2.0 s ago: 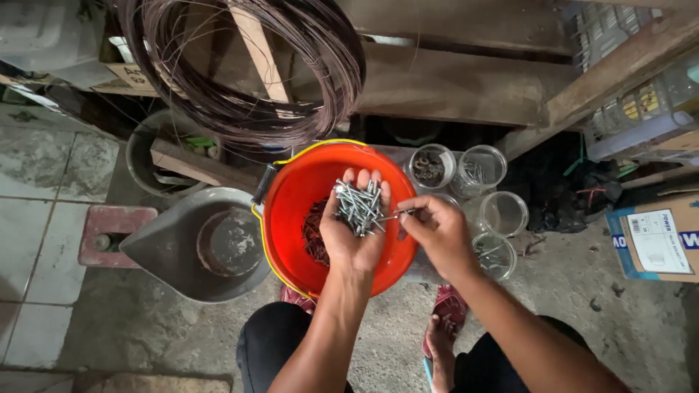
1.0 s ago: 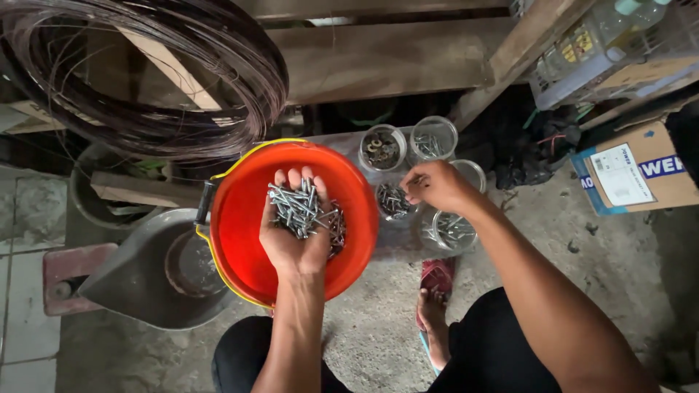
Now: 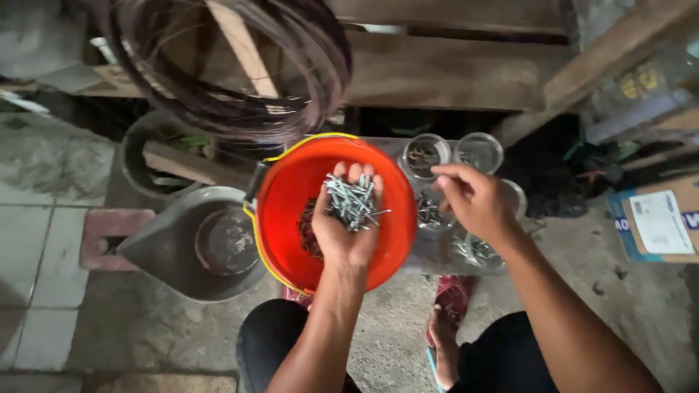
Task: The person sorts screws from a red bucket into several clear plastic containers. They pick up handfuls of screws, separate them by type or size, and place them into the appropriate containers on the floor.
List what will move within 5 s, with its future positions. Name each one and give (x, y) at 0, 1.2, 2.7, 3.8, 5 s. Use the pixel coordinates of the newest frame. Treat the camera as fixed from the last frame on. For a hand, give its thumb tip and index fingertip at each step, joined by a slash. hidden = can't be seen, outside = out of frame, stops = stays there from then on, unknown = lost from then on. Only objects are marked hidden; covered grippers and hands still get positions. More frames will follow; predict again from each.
long silver screw: hidden hidden hidden (379, 206) (494, 157)
left hand: (327, 181)/(342, 161) (317, 181)/(333, 161) (334, 190)/(354, 176) stops
right hand: (440, 180)/(432, 169) (450, 209)/(447, 200) (376, 220)/(371, 211) (388, 211)/(386, 199) (494, 159)/(493, 146)

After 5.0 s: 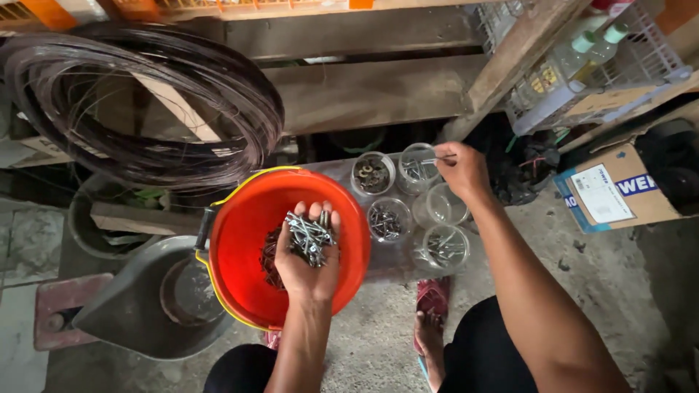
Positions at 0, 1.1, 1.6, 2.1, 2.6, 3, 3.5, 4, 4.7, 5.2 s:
handful of silver screws: (309, 237) (322, 237) (330, 236) (332, 243) (342, 248) (327, 239) (321, 234) (327, 233) stops
small bunch of long silver screws: hidden hidden hidden hidden hidden hidden (314, 219) (326, 213) (326, 217) (323, 203)
left hand: (286, 219)/(302, 202) (303, 223)/(322, 203) (308, 221)/(329, 200) (315, 228)/(334, 221) (320, 226)/(341, 226) (302, 226)/(321, 209) (297, 224)/(313, 205) (302, 219)/(319, 205) (306, 220)/(323, 209) (306, 216)/(322, 202)
right hand: (437, 161)/(434, 150) (327, 237)/(320, 227) (341, 223)/(331, 219) (332, 235)/(316, 217) (334, 240)/(327, 227) (324, 230)/(322, 222) (323, 220)/(320, 213) (332, 215)/(329, 207) (324, 224)/(314, 207) (329, 203)/(322, 194)

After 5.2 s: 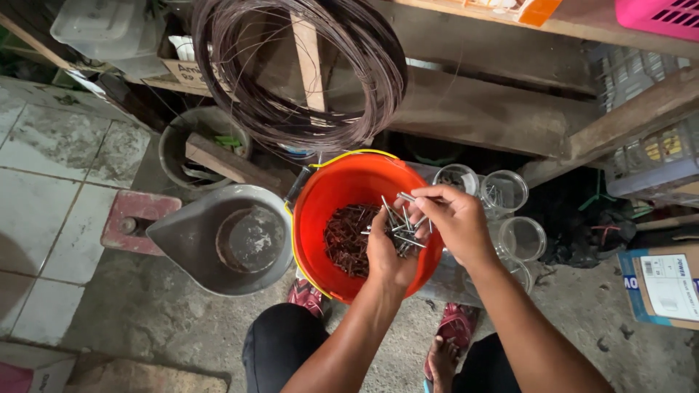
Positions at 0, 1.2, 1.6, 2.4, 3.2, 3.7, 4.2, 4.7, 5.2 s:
handful of silver screws: (402, 229) (395, 230) (403, 235) (402, 249) (395, 248) (393, 248) (388, 245) (390, 232) (396, 226)
small bunch of long silver screws: (411, 199) (509, 191) hidden hidden hidden hidden hidden hidden hidden
small bunch of long silver screws: hidden hidden hidden (395, 214) (395, 225) (392, 225) (413, 212) (507, 198) (503, 190)
left hand: (384, 206)/(403, 198) (380, 205)/(398, 196) (387, 209)/(406, 201) (392, 215)/(408, 220) (381, 220)/(392, 232) (383, 218)/(405, 226) (376, 217)/(399, 215) (380, 206)/(401, 202) (384, 202)/(405, 197)
right hand: (418, 200)/(413, 190) (515, 196)/(514, 177) (512, 185)/(513, 171) (394, 223)/(392, 207) (396, 225)/(390, 218) (400, 223)/(398, 217) (420, 208)/(423, 197) (518, 195)/(523, 187) (514, 192)/(513, 185)

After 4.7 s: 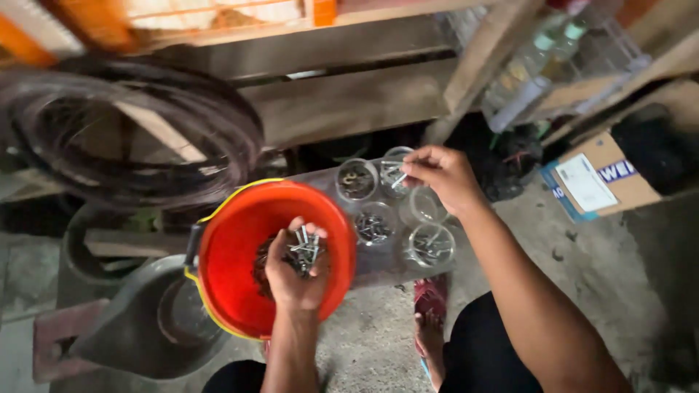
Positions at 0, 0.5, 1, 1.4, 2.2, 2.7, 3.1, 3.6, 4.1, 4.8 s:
handful of silver screws: (303, 251) (305, 243) (304, 247) (305, 247) (288, 249) (274, 266) (265, 296) (283, 283) (287, 249) (290, 246)
left hand: (284, 231)/(301, 219) (286, 226)/(301, 213) (287, 226)/(301, 216) (285, 226)/(301, 216) (268, 229)/(280, 218) (248, 246)/(264, 235) (242, 277)/(256, 265) (260, 262)/(273, 252) (268, 227)/(284, 217) (274, 223)/(289, 214)
right hand: (405, 169)/(407, 160) (413, 163)/(409, 157) (412, 166)/(405, 161) (413, 166)/(404, 160) (425, 180)/(411, 171) (300, 284)/(312, 256) (329, 276)/(337, 239) (326, 282)/(328, 259) (317, 278)/(325, 250) (431, 239)/(437, 194)

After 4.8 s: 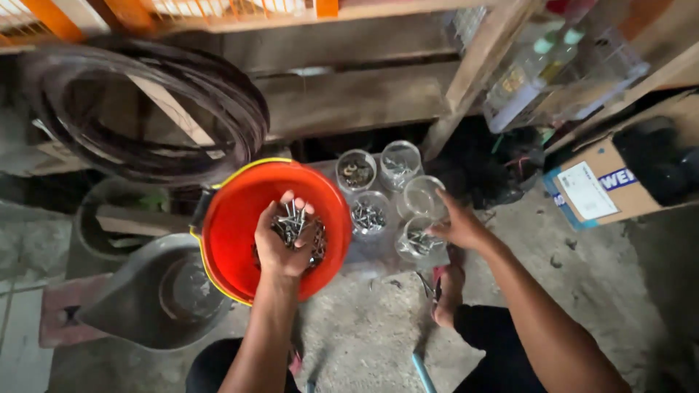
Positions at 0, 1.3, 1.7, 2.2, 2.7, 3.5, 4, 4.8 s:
handful of silver screws: (291, 225) (308, 234) (309, 228) (300, 230) (301, 229) (290, 225) stops
silver screw: hidden hidden hidden hidden hidden (347, 209) (423, 230) hidden
long silver screw: hidden hidden hidden hidden hidden (333, 198) (416, 223) (428, 216)
empty clear plastic container: (423, 198) (405, 196) stops
left hand: (277, 203)/(291, 195) (293, 212)/(310, 202) (290, 211)/(307, 195) (278, 212)/(295, 195) (281, 212)/(298, 194) (270, 206)/(285, 190) (264, 210)/(277, 194) (269, 209)/(283, 193)
right hand: (428, 232)/(437, 189) (356, 247)/(355, 233) (330, 229)/(325, 205) (307, 234)/(308, 219) (306, 216)/(296, 199) (343, 192)/(338, 183) (420, 222)/(416, 215) (424, 210)/(420, 203)

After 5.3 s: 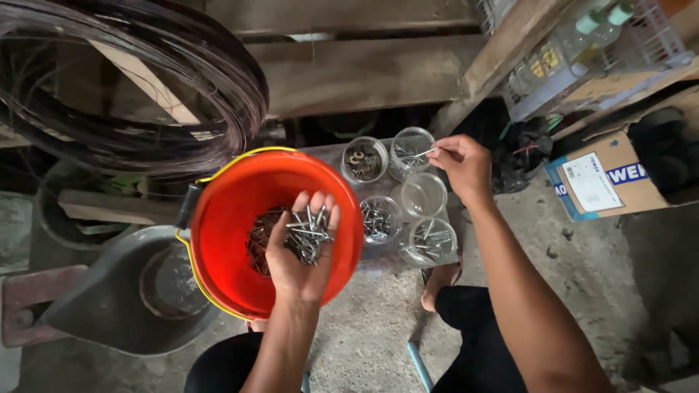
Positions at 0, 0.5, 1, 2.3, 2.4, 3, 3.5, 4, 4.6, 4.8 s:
handful of silver screws: (307, 235) (329, 234) (325, 233) (318, 231) (321, 233) (347, 241) (338, 241) (307, 243) (296, 247) (291, 249)
left hand: (287, 213)/(304, 195) (307, 211)/(327, 193) (304, 210)/(326, 190) (298, 211)/(317, 191) (301, 212)/(321, 191) (329, 212)/(350, 197) (323, 209)/(337, 205) (287, 203)/(308, 202) (273, 210)/(297, 198) (261, 207)/(293, 204)
right hand: (436, 150)/(435, 142) (380, 197)/(371, 183) (338, 216)/(328, 211) (427, 229)/(423, 223) (422, 219)/(418, 218) (349, 222)/(344, 217) (336, 223)/(328, 217) (307, 226)/(297, 213) (299, 227)/(283, 224) (297, 226)/(284, 222)

